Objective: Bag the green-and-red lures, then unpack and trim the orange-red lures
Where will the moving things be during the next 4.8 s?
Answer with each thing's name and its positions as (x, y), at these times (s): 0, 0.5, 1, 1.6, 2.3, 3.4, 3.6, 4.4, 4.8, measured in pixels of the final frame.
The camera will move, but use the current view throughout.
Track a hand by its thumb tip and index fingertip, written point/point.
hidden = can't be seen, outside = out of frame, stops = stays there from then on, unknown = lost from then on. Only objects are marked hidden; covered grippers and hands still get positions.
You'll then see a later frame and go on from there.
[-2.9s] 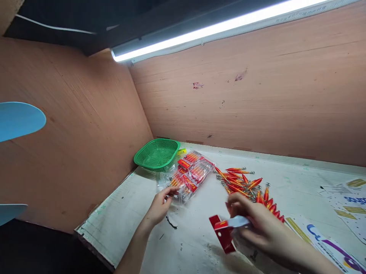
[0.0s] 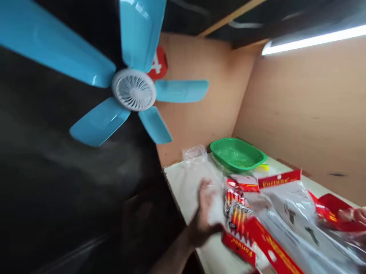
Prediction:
large clear plastic bag: (200, 183) (199, 172) stops
Fortune packet of orange-red lures: (240, 228) (240, 228) (240, 228) (240, 228) (274, 251) outside outside outside outside
Fortune packet of orange-red lures: hidden hidden hidden (272, 224) (272, 224) (272, 224) (272, 224) (278, 235) (356, 237)

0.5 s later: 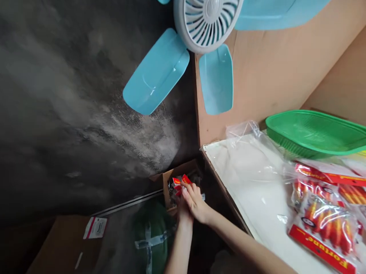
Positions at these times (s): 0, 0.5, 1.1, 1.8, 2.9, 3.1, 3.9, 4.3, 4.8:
bunch of empty red-and-white lure packets: (181, 185) (177, 182) (174, 179) hidden hidden hidden hidden hidden hidden
Fortune packet of orange-red lures: (326, 230) (326, 230) (326, 230) outside hidden outside hidden hidden hidden

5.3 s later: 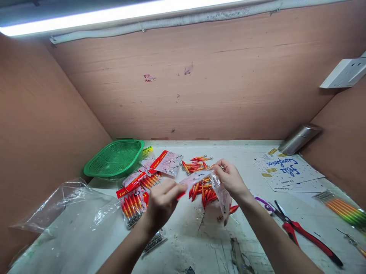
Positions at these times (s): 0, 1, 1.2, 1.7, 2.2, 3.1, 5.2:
Fortune packet of orange-red lures: (197, 181) (208, 188) (210, 190) (224, 219) (224, 231) (224, 237) hidden
Fortune packet of orange-red lures: hidden (128, 167) (151, 173) (169, 181) (168, 184) (171, 193) hidden
left hand: (182, 186)/(184, 190) (127, 163)/(130, 166) (138, 156)/(142, 159) (156, 168)/(160, 168) (156, 174)/(161, 175) (160, 197)/(169, 194) (158, 157)/(155, 156)

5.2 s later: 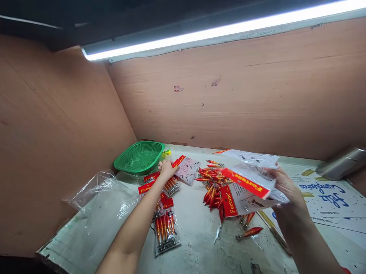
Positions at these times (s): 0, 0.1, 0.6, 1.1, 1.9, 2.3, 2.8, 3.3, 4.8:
Fortune packet of orange-red lures: (186, 169) (186, 170) (195, 190) (200, 193) (225, 186) (219, 185) (225, 173) hidden hidden
Fortune packet of orange-red lures: hidden hidden (195, 162) (195, 162) (195, 162) (195, 162) (195, 162) (196, 158) (227, 193)
bundle of empty Fortune wrappers: (252, 185) (262, 188) (268, 244) (268, 245) (253, 223) (241, 210) (249, 203) (292, 214) (260, 245)
left hand: (177, 161)/(174, 159) (178, 158)/(176, 158) (193, 166)/(191, 168) (195, 170)/(193, 171) (214, 196)/(208, 202) (204, 180)/(194, 191) (184, 157)/(180, 158) (191, 152)/(189, 151) (201, 170)/(199, 170)
right hand: (266, 166)/(268, 170) (273, 172)/(282, 178) (213, 217)/(218, 215) (204, 224)/(218, 222) (247, 177)/(249, 186) (238, 180)/(239, 188) (266, 166)/(262, 172) (311, 192)/(326, 205) (237, 213)/(240, 223)

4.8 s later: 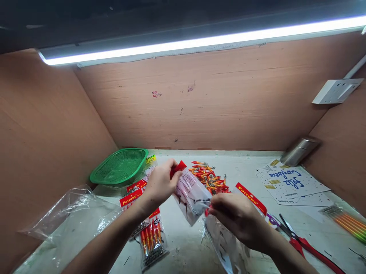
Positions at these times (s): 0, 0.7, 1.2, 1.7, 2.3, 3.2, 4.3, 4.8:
Fortune packet of orange-red lures: (190, 193) (197, 181) (185, 169) hidden hidden hidden hidden hidden
Fortune packet of orange-red lures: hidden hidden hidden (156, 183) (178, 165) (189, 188) (207, 148) hidden
bundle of empty Fortune wrappers: (232, 236) (218, 213) (206, 203) (237, 196) (229, 208) (226, 217) (223, 193) (216, 216)
left hand: (181, 173)/(179, 173) (185, 187)/(188, 193) (179, 162)/(175, 157) (163, 175)/(159, 172) (162, 150)/(162, 155) (177, 187)/(180, 192) (160, 171)/(158, 169) (160, 173)/(158, 171)
right hand: (212, 209)/(216, 219) (225, 173)/(226, 179) (213, 168)/(217, 174) (239, 175)/(245, 174) (219, 176)/(220, 173) (212, 177)/(216, 187) (231, 162)/(232, 166) (210, 181)/(210, 181)

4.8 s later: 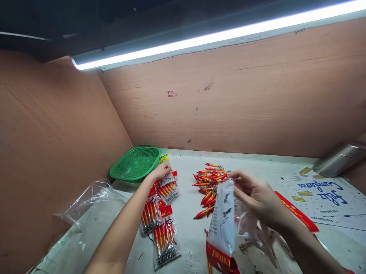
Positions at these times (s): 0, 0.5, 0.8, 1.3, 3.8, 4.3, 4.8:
Fortune packet of orange-red lures: (166, 178) (167, 180) (179, 184) (194, 197) hidden hidden hidden
Fortune packet of orange-red lures: (150, 213) (150, 213) (150, 213) (150, 213) (150, 213) (148, 212) (153, 205)
bundle of empty Fortune wrappers: (237, 228) (226, 236) (232, 237) (212, 243) hidden hidden hidden
left hand: (173, 172)/(171, 170) (174, 166)/(173, 166) (186, 170)/(181, 174) (187, 178)/(193, 179) unknown
right hand: (230, 188)/(230, 187) (219, 208)/(217, 214) (197, 206)/(198, 198) (220, 196)/(218, 206) unknown

